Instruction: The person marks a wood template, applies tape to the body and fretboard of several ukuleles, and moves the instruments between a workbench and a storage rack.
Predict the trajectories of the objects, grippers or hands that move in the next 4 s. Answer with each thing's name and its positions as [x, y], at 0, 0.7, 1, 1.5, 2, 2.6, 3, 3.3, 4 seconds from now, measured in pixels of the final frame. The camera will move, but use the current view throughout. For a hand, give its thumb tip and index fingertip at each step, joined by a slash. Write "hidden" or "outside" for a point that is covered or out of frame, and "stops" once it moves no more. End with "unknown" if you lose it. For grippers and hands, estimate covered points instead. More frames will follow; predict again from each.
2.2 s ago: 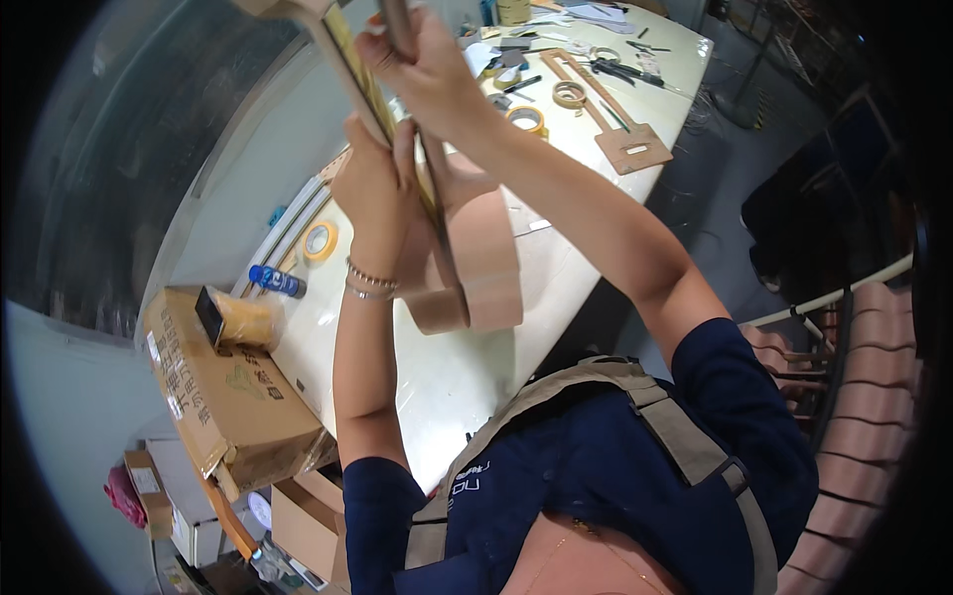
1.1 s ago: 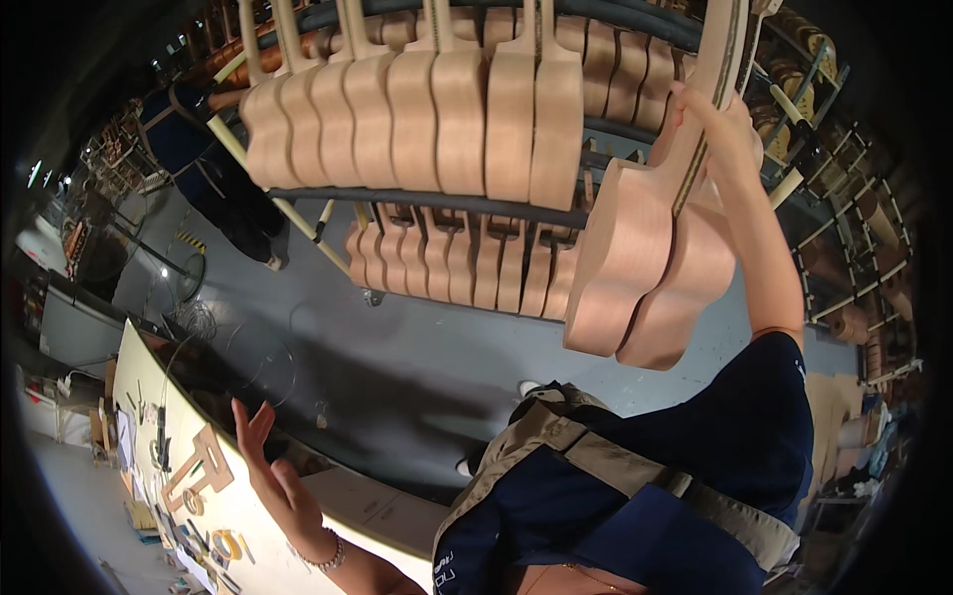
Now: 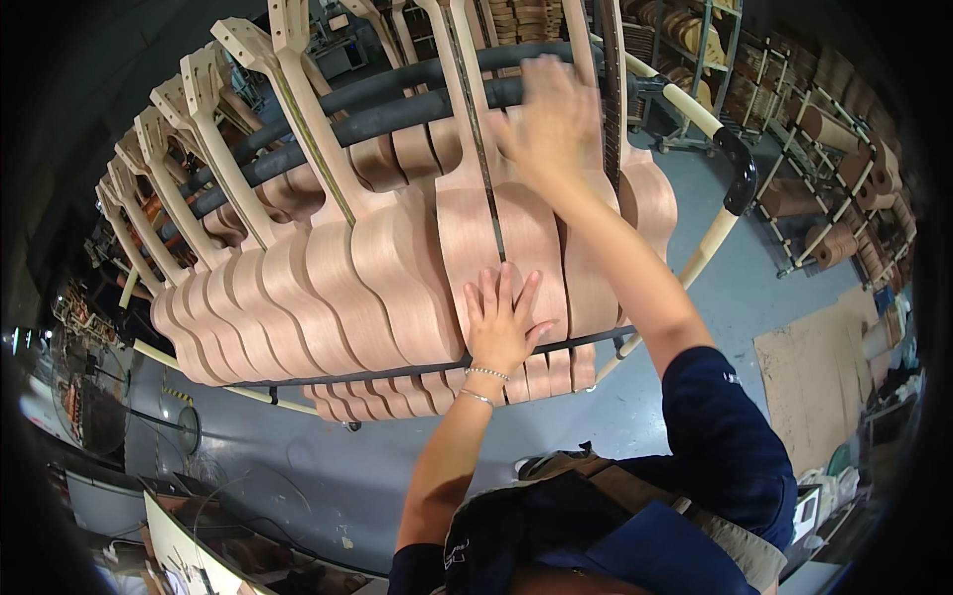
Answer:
pair of unfinished wooden ukuleles: [497, 238] [358, 292] [358, 292] hidden hidden hidden hidden hidden hidden
unfinished wooden ukulele: hidden [627, 313] [545, 455] outside outside outside stops
unfinished wooden ukulele: hidden [678, 305] [576, 470] [289, 563] outside outside stops
flat wooden template: [201, 586] [201, 586] [201, 586] [201, 586] [201, 586] [201, 586] [201, 586] outside outside
left hand: [554, 322]/[539, 271] [492, 415]/[457, 378] [439, 516]/[385, 471] unknown
right hand: [498, 114]/[549, 66] [685, 269]/[709, 238] [496, 477]/[496, 427] outside/[224, 592] outside outside outside outside outside

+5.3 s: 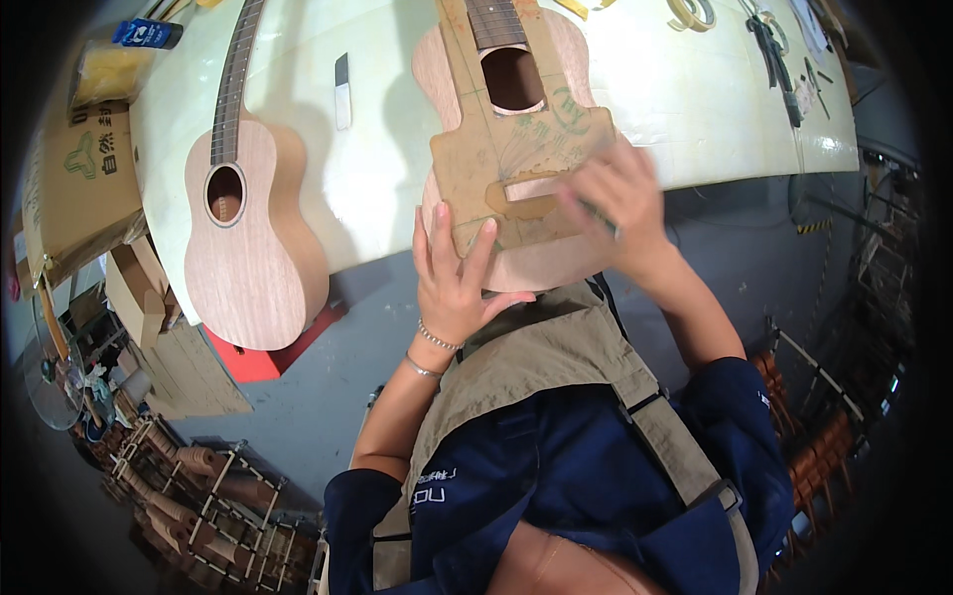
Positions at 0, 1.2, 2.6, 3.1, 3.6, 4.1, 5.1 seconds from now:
unfinished wooden ukulele: [225, 184] [236, 174] [259, 163] stops
flat wooden template: [517, 134] [252, 199] [247, 236] [271, 219] [272, 218] [746, 132] [690, 103]
green pencil: [594, 213] [314, 191] [287, 329] [274, 262] [413, 207] [789, 198] hidden
left hand: [532, 293]/[489, 219] [334, 351]/[249, 293] [335, 338]/[289, 283] [334, 340]/[288, 285] [293, 340]/[239, 278] [399, 288]/[306, 207] [534, 200]/[515, 159]
right hand: [558, 185]/[557, 180] [321, 180]/[322, 135] [308, 285]/[298, 272] [310, 251]/[309, 249] [392, 165]/[421, 185] [764, 166]/[769, 188] [697, 19]/[693, 4]

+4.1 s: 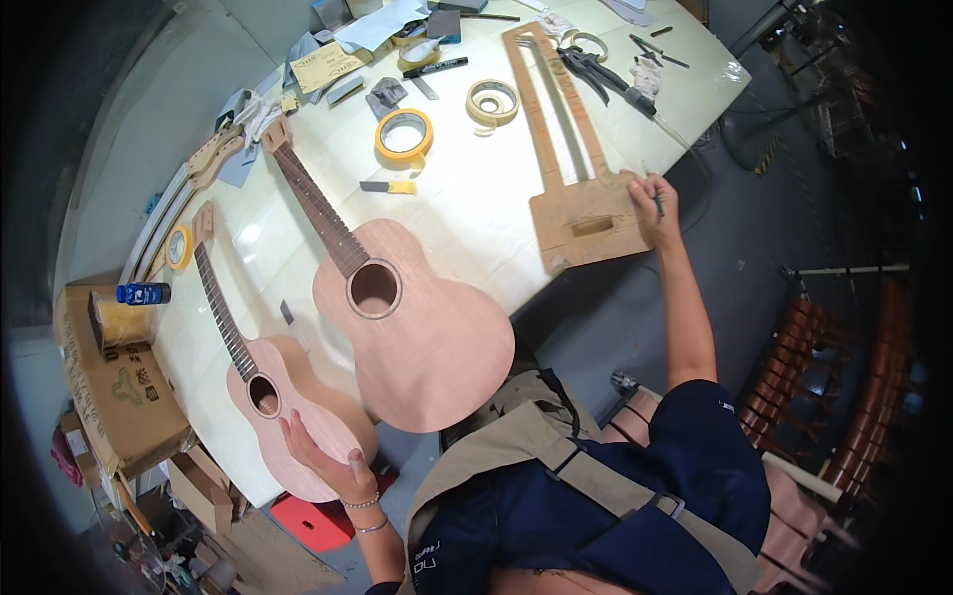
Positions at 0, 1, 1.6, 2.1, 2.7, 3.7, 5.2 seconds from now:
flat wooden template: [578, 181] [527, 198] stops
green pencil: [657, 198] hidden [510, 176] stops
cream masking tape roll: [491, 103] [478, 135] [498, 323] [497, 292] [495, 289] [501, 325] [339, 427]
blade with white handle: [287, 315] [287, 315] [287, 315] [287, 315] [282, 312] [473, 374] [243, 439]
left hand: [353, 449]/[291, 418] [412, 367]/[387, 349] [436, 380]/[427, 388] [413, 368]/[399, 373] [306, 332]/[298, 324] [455, 345]/[446, 351] [301, 448]/[290, 446]
right hand: [629, 184]/[646, 198] [468, 136]/[469, 117] [504, 332]/[486, 299] [472, 303]/[445, 287] [473, 306]/[446, 292] [466, 357]/[443, 347] [343, 416]/[314, 404]

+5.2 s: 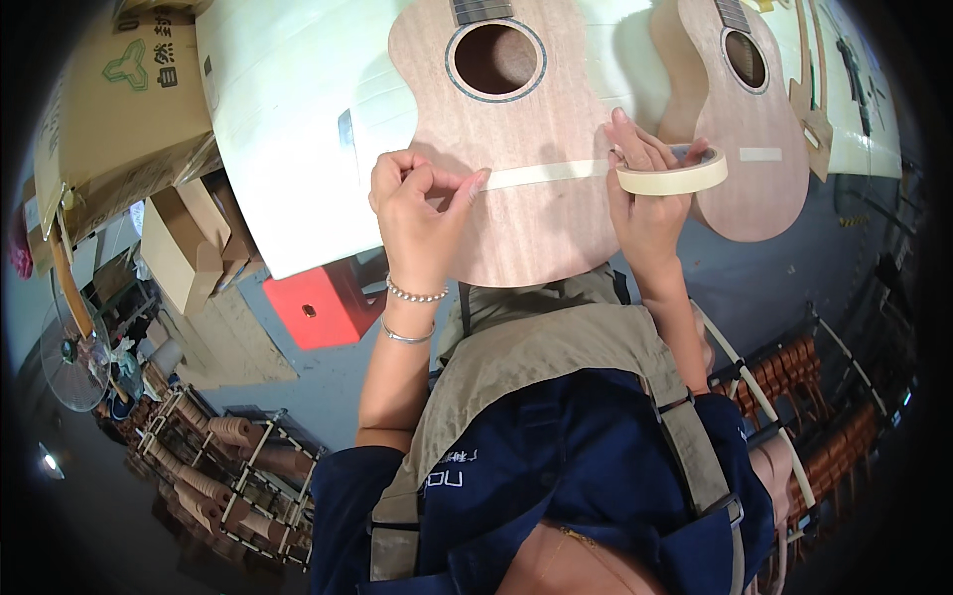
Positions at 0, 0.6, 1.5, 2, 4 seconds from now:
unfinished wooden ukulele: [494, 59] [494, 59] [494, 59] [477, 57] [339, 160]
unfinished wooden ukulele: [743, 58] [743, 58] [743, 58] [711, 58] outside
cream masking tape roll: [672, 171] [666, 162] [818, 56] [790, 36] [790, 36]
yellow tape roll: outside outside outside outside [751, 142]
blade with white handle: [347, 137] [349, 137] [382, 91] hidden [382, 53]
left hand: [471, 180]/[447, 171] [344, 146]/[327, 139] [368, 74]/[366, 81] outside [366, 167]/[364, 168]
right hand: [622, 158]/[614, 115] [613, 154]/[604, 116] [786, 70]/[801, 55] outside [747, 148]/[756, 102]

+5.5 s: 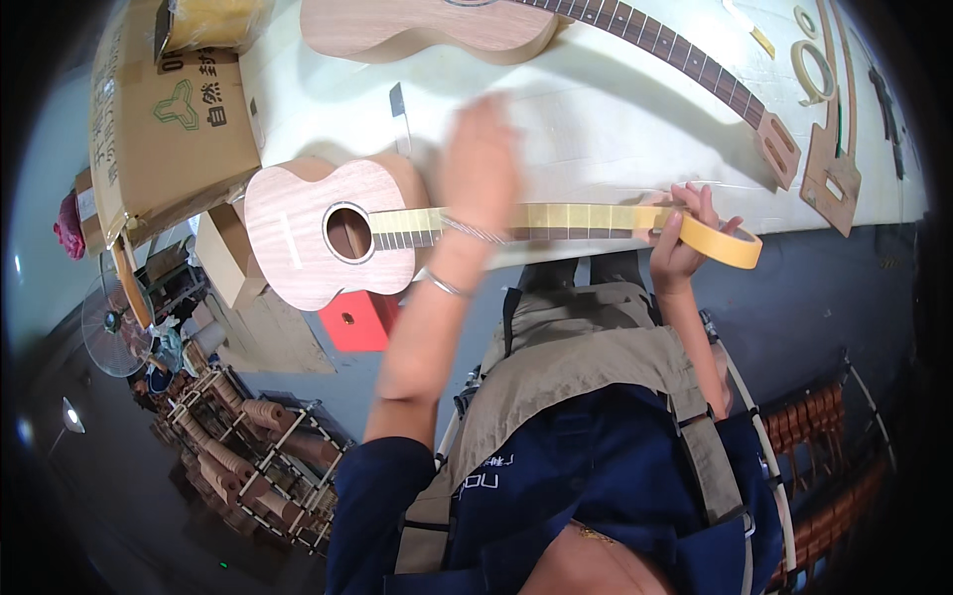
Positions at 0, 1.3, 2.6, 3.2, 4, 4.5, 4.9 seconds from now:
yellow tape roll: [718, 241] [714, 224] [732, 203] [722, 202] [727, 202] [749, 282] [815, 176]
blade with white handle: [399, 115] [399, 115] [399, 115] [399, 115] [598, 202] [595, 184] [563, 111]
left hand: [512, 152]/[488, 120] [560, 239]/[572, 218] [364, 230]/[339, 220] [532, 250]/[481, 193] [611, 209]/[588, 169] [594, 186]/[588, 145] [690, 148]/[678, 111]
right hand: [678, 212]/[697, 183] [660, 209]/[699, 178] [702, 176]/[763, 145] [675, 172]/[740, 143] [667, 173]/[698, 139] [678, 227]/[682, 205] [750, 151]/[789, 132]

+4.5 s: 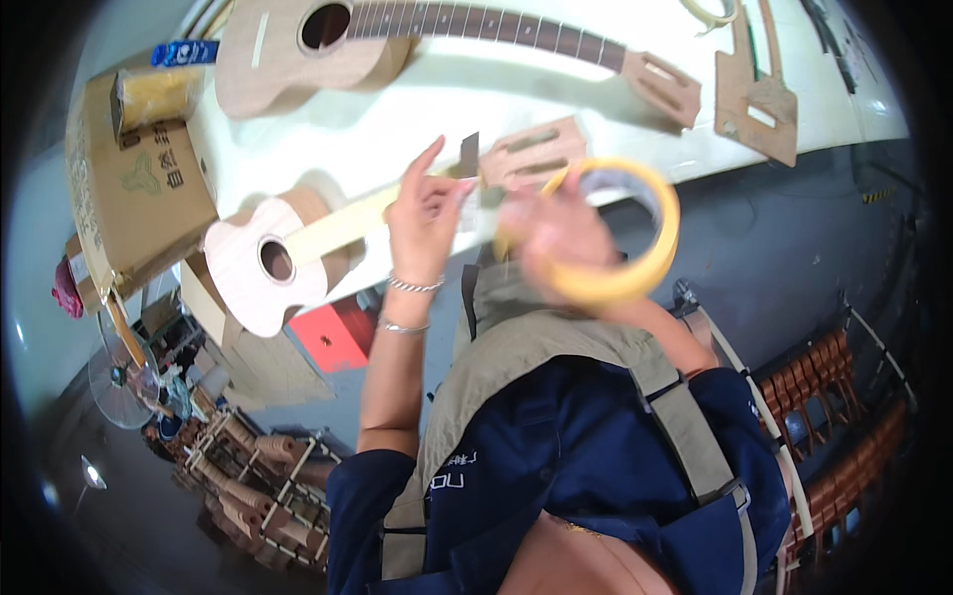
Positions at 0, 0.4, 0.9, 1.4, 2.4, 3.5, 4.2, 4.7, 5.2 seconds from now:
yellow tape roll: [608, 232] [660, 108] [746, 124] [742, 132] [724, 128] [670, 129] [715, 115] [720, 108] [646, 93]
blade with white handle: [469, 176] [426, 117] [426, 117] [426, 117] [426, 117] [616, 47] [612, 68] hidden hidden
left hand: [462, 178]/[447, 142] [541, 115]/[529, 82] [350, 33]/[347, 35] [354, 28]/[323, 20] [595, 135]/[619, 83] [603, 78]/[594, 47] [609, 76]/[601, 47] [574, 90]/[601, 60] [557, 79]/[549, 77]
right hand: [539, 196]/[534, 173] [604, 96]/[654, 62] [701, 97]/[771, 80] [710, 109]/[773, 103] [686, 87]/[720, 90] [613, 111]/[616, 90] [672, 84]/[689, 72] [691, 96]/[731, 88] [666, 116]/[692, 75]

